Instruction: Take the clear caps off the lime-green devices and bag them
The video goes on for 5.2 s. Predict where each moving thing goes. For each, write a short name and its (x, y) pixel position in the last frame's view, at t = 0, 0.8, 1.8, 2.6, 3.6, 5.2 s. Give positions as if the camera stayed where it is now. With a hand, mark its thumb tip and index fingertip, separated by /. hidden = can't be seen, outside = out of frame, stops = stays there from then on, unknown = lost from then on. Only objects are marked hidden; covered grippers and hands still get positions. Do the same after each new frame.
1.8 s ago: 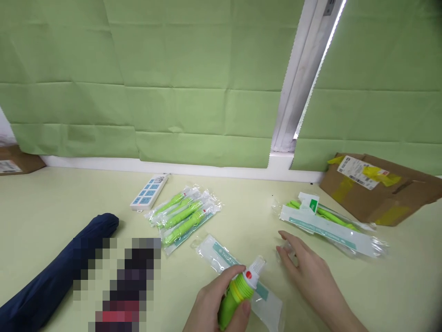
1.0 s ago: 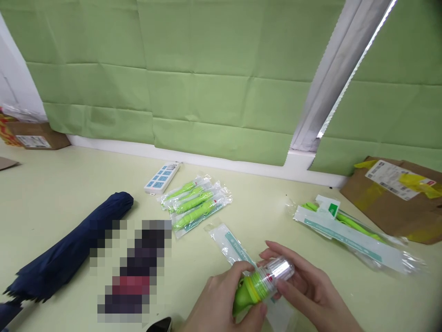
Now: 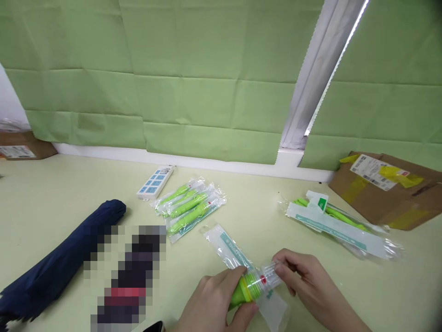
clear plastic cap: (270, 277) (274, 286) (278, 284) (284, 287) (283, 285) (281, 274)
left hand: (249, 310)/(249, 272) (252, 313)/(247, 273) (252, 320)/(251, 279) (242, 302)/(235, 303) (243, 306)/(235, 302) (250, 292)/(245, 294)
right hand: (270, 261)/(273, 279) (260, 269)/(276, 300) (258, 264)/(278, 294) (269, 266)/(294, 292) (274, 260)/(297, 289) (279, 244)/(275, 256)

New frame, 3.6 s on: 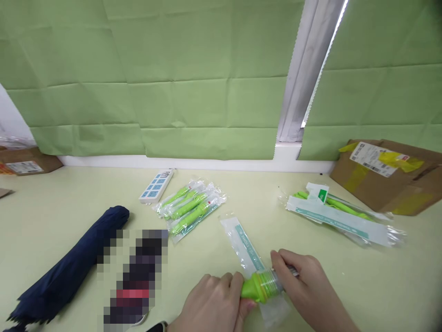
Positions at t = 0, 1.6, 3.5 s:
lime-green device with red button: (247, 289) (248, 283) (292, 272)
clear plastic cap: (282, 278) (279, 267) (262, 212)
clear bag with teal stripe: (250, 258) (250, 258) (231, 263)
left hand: (244, 300)/(238, 297) (250, 287)/(247, 289) (272, 317)/(281, 313)
right hand: (273, 254)/(295, 281) (276, 238)/(274, 250) (272, 242)/(272, 252)

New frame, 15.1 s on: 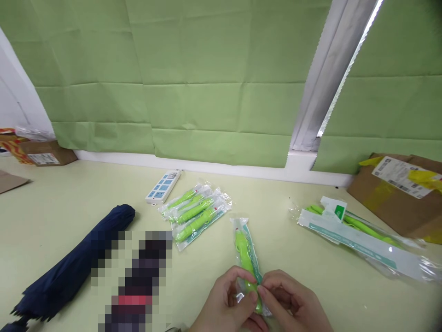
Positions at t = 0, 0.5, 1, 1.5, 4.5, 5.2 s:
lime-green device with red button: (247, 263) (247, 267) (247, 272) (227, 242) (204, 236) (204, 236)
clear plastic cap: (238, 230) (238, 229) (240, 232) (242, 219) hidden hidden
clear bag with teal stripe: (247, 261) (248, 265) (248, 269) (229, 244) (207, 238) (207, 238)
large clear bag with teal stripe: (361, 246) (361, 246) (361, 246) (361, 246) (282, 312) (289, 324)
large lime-green device: hidden hidden hidden hidden (337, 239) outside
left hand: (261, 290)/(252, 284) (258, 290)/(249, 271) (249, 282)/(233, 253) (219, 256)/(216, 240) (235, 253)/(218, 229) outside/(281, 308)
right hand: (258, 285)/(262, 301) (259, 283)/(264, 291) (262, 285)/(263, 291) (272, 277)/(265, 276) (345, 249)/(348, 244) outside/(304, 324)

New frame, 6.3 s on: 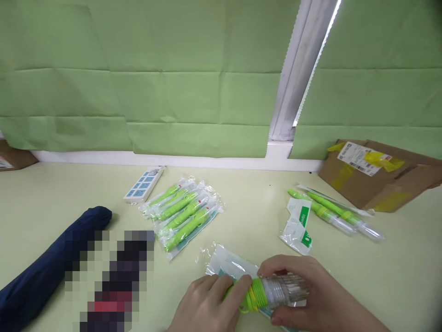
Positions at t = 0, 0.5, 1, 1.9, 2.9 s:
large lime-green device: (245, 296) (241, 295) (239, 295) (235, 297) (234, 300)
large clear plastic cap: (287, 290) (290, 278) (287, 279) (283, 271) (294, 251)
right hand: (275, 314)/(262, 279) (283, 293)/(270, 266) (275, 299)/(269, 270) (272, 275)/(270, 260) (291, 238)/(287, 232)

